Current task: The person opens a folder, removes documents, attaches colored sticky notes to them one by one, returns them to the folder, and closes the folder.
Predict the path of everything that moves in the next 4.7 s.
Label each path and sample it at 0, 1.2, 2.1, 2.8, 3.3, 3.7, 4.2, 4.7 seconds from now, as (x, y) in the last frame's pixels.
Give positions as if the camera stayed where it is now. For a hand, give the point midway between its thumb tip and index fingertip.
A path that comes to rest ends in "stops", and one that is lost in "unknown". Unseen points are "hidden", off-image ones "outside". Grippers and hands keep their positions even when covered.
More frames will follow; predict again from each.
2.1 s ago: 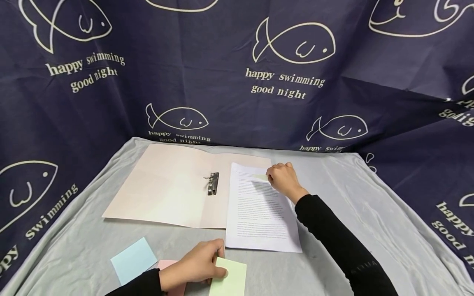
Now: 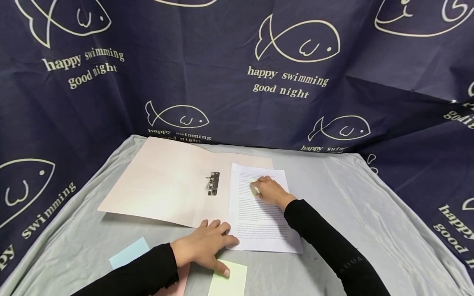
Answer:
left hand: (231, 262) (234, 235) stops
right hand: (252, 193) (254, 190) (255, 189) (247, 190) (263, 193) (267, 193) (270, 207) (270, 209)

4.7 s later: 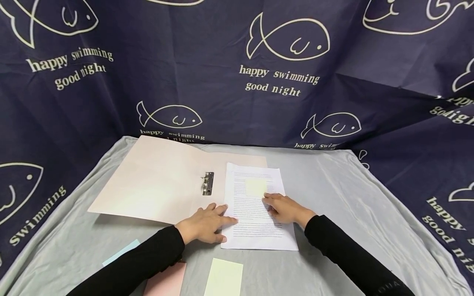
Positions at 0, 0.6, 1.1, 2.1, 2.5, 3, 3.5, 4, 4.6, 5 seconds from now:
top printed page of white document: (257, 206) (257, 206) (257, 206) (255, 204) (255, 203) (255, 201) (250, 188) (230, 163) (203, 152) (198, 158)
left hand: (229, 233) (228, 233) (228, 231) (228, 239) (228, 238) (219, 237) (211, 214) (189, 192) (164, 183) (155, 185)
right hand: (265, 207) (279, 205) (296, 211) stops

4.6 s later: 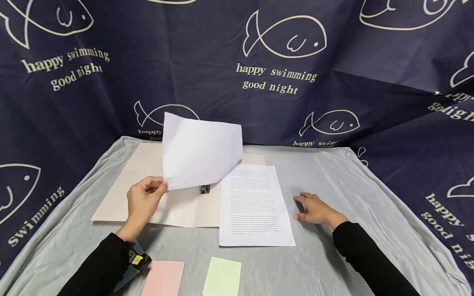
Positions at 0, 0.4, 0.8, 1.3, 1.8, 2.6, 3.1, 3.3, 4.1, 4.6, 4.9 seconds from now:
green sticky note pad: (222, 277) (222, 277) (222, 277) (222, 277) (222, 277) (222, 277) (224, 280) (223, 280) (222, 281) (227, 270) (234, 244)
top printed page of white document: (200, 151) (195, 157) (189, 162) (191, 166) stops
left hand: (161, 183) (153, 184) (145, 186) (145, 188) (148, 182) (209, 279) (213, 282) (213, 283) (215, 282) (217, 270) (222, 245)

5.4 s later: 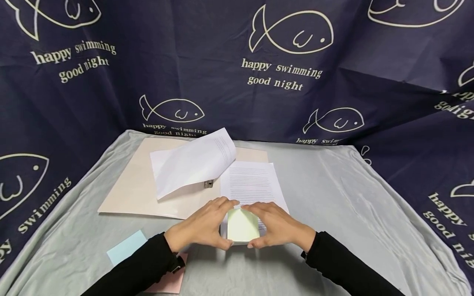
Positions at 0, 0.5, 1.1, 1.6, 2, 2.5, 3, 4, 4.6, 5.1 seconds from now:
green sticky note pad: (243, 225) (245, 220) (244, 222) (245, 225) (241, 226) (237, 226) (238, 226) (235, 229) (234, 234) (243, 265)
green sticky note: hidden hidden (243, 213) (247, 210) (247, 213) (244, 221) (247, 215) (256, 206) (264, 199) (264, 197)
left hand: (233, 225) (236, 217) (235, 218) (236, 221) (233, 215) (231, 214) (230, 216) (226, 220) (225, 227) (233, 256)
right hand: (243, 229) (243, 226) (248, 218) (251, 211) (248, 212) (236, 225) (246, 217) (259, 205) (264, 197) (265, 196)

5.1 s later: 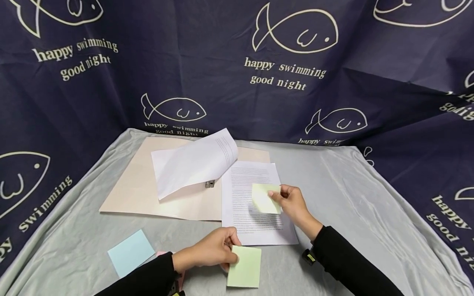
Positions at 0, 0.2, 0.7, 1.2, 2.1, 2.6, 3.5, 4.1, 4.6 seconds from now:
green sticky note: (266, 198) (265, 198) (265, 198) (264, 195) (251, 165) (247, 169) (247, 173) stops
left hand: (235, 258) (233, 261) (233, 261) (238, 253) (238, 254) (239, 255) (239, 255) (239, 255) (236, 238)
right hand: (267, 196) (268, 197) (266, 196) (265, 192) (252, 164) (250, 172) (248, 175) (243, 174) (244, 175)

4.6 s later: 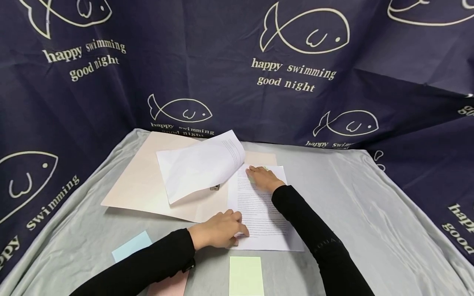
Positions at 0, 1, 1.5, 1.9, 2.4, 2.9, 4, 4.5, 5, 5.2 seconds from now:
right hand: (250, 177) (252, 177) (257, 178) (258, 176) (250, 173) (249, 176) (258, 176) (266, 179) (284, 206) (289, 213)

